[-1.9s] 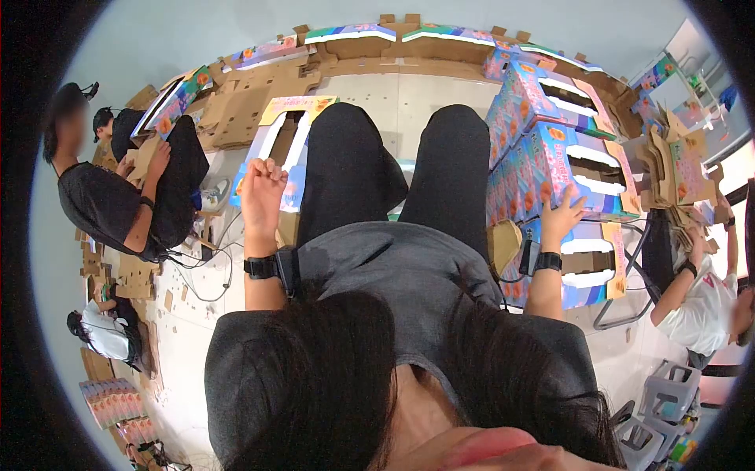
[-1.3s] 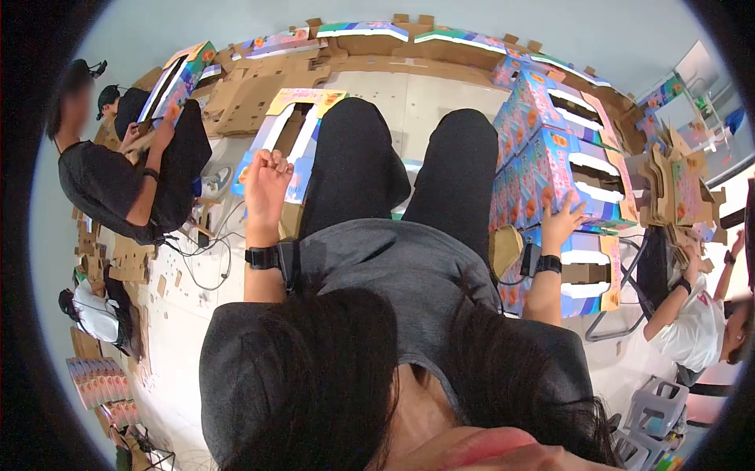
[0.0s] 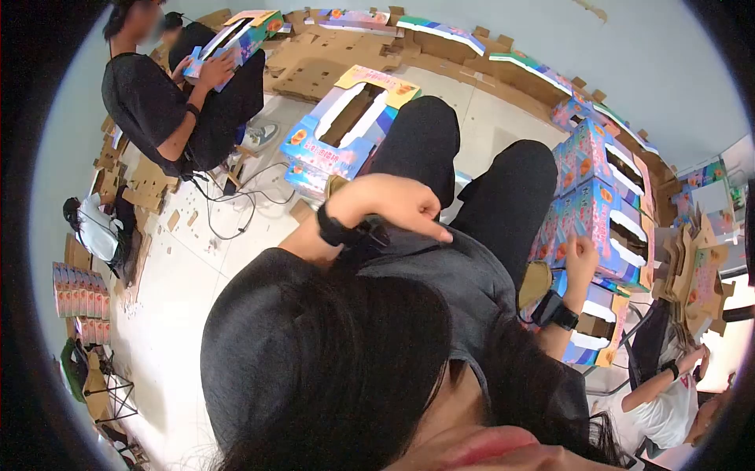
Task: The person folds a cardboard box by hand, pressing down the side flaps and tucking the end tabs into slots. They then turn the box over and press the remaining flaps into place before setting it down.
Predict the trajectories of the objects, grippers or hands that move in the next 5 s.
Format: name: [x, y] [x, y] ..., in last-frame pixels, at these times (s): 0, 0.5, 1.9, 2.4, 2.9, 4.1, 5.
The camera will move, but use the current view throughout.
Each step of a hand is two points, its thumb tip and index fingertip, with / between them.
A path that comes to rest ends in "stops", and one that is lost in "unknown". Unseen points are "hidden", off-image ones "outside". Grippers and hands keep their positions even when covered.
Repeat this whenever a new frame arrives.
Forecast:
colorful peach-print cardboard box: [234, 42] [234, 42] [234, 42] [234, 42] [234, 42] [361, 72] [655, 141]
left hand: [444, 235]/[407, 223] [446, 214]/[412, 214] [444, 210]/[410, 213] [444, 209]/[411, 212] [440, 209]/[413, 212] [380, 83]/[346, 93] [539, 203]/[533, 150]
right hand: [570, 233]/[571, 245] [505, 234]/[529, 254] [508, 232]/[534, 255] [508, 232]/[534, 254] [508, 232]/[533, 255] [507, 232]/[532, 255] [524, 212]/[611, 192]

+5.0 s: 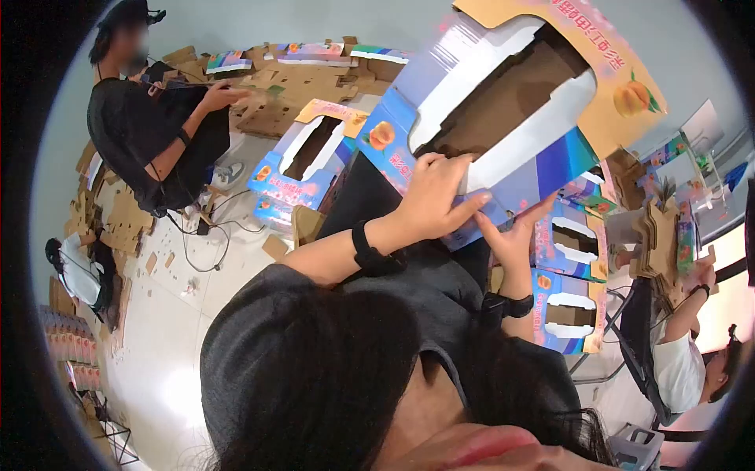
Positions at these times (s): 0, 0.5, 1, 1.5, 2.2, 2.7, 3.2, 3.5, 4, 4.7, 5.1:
colorful peach-print cardboard box: [507, 112] [446, 133] [425, 103] [475, 119] [464, 131] [474, 118] [495, 116] [532, 145] [508, 143] [484, 144] [458, 141]
left hand: [484, 203]/[472, 156] [363, 180]/[310, 118] [347, 204]/[342, 152] [372, 222]/[371, 163] [374, 231]/[377, 184] [302, 240]/[337, 180] [326, 216]/[354, 172] [347, 227]/[366, 181] [340, 241]/[359, 191] [342, 224]/[368, 179] [346, 220]/[372, 175]
right hand: [473, 214]/[555, 182] [476, 225]/[533, 172] [482, 225]/[511, 175] [483, 241]/[500, 203] [477, 240]/[486, 215] [473, 247]/[489, 213] [515, 271]/[537, 224] [585, 277]/[602, 224] [598, 296]/[597, 231] [580, 279]/[574, 220] [542, 268]/[537, 223]

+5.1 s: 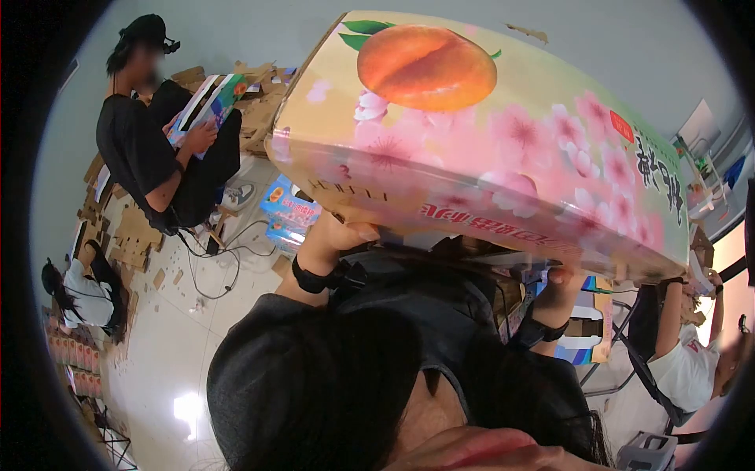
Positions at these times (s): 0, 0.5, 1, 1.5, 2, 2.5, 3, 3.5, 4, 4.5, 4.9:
colorful peach-print cardboard box: [478, 153] [481, 159] [506, 159] [532, 168] [487, 153] [495, 146] [494, 154] [499, 148] [500, 156] [527, 118] [433, 194]
left hand: [369, 232]/[390, 194] [381, 269]/[391, 236] [386, 277]/[407, 222] [393, 270]/[400, 174] [387, 253]/[398, 213] [401, 215]/[383, 154] [395, 211]/[391, 180] [397, 226]/[397, 189] [394, 229]/[395, 190] [289, 181]/[312, 136] [331, 274]/[222, 135]
right hand: [547, 274]/[540, 235] [557, 275]/[562, 231] [571, 272]/[583, 227] [581, 273]/[599, 227] [566, 254]/[594, 213] [530, 232]/[536, 199] [514, 235]/[522, 206] [510, 242]/[511, 216] [504, 248]/[503, 224] [545, 227]/[610, 194] [565, 265]/[618, 216]

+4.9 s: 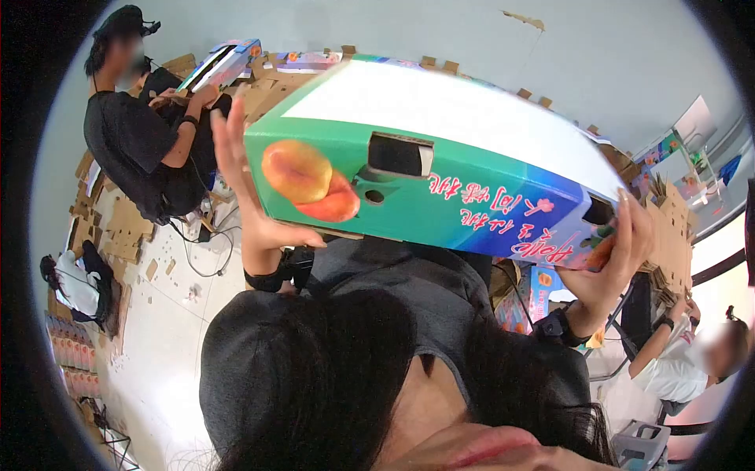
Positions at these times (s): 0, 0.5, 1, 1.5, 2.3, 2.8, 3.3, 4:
colorful peach-print cardboard box: [436, 165] [448, 141] [448, 125] [467, 111] [477, 107] [467, 118] [460, 141] [465, 134]
left hand: [329, 248]/[217, 108] [327, 172]/[286, 107] [310, 146]/[320, 136] [274, 123]/[324, 107] [351, 148]/[312, 94] [361, 155]/[330, 106] [378, 161]/[358, 131] [420, 201]/[431, 163]
right hand: [566, 244]/[619, 195] [556, 200]/[622, 167] [547, 187]/[536, 179] [583, 192]/[569, 188] [581, 202]/[574, 193] [581, 208]/[571, 193] [550, 202]/[544, 192] [525, 211]/[519, 189]

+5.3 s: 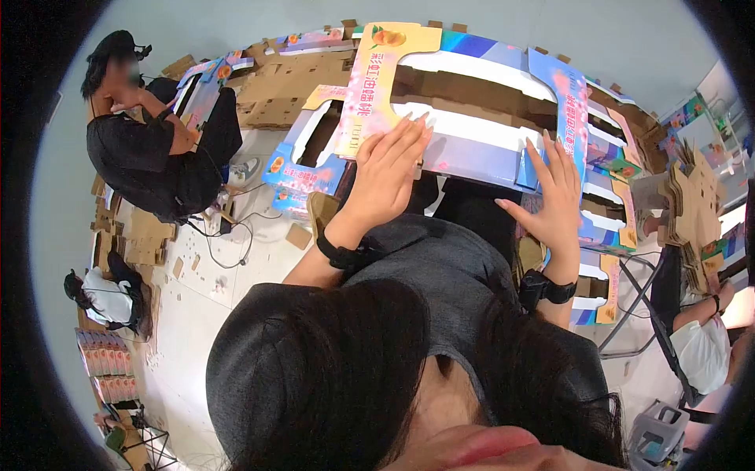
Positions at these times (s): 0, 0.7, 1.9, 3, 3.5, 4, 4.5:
left hand: [407, 168]/[428, 133] [418, 176]/[420, 127] [429, 159]/[417, 112] [417, 157]/[404, 119] [412, 171]/[419, 122] [405, 160]/[415, 118] [402, 157]/[415, 111]

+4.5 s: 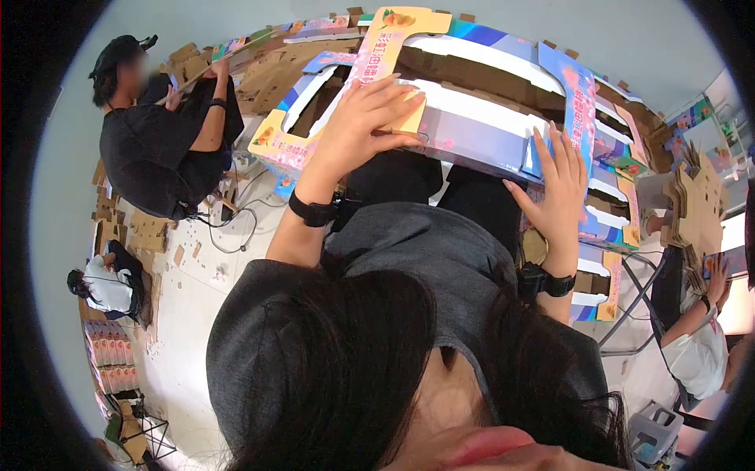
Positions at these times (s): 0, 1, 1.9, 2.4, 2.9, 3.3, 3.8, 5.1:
left hand: [409, 143]/[422, 97] [412, 141]/[422, 98] [431, 103]/[437, 80] [424, 111]/[448, 94] [421, 117]/[448, 96] [422, 122]/[440, 87] [421, 128]/[422, 88] [436, 177]/[464, 132]

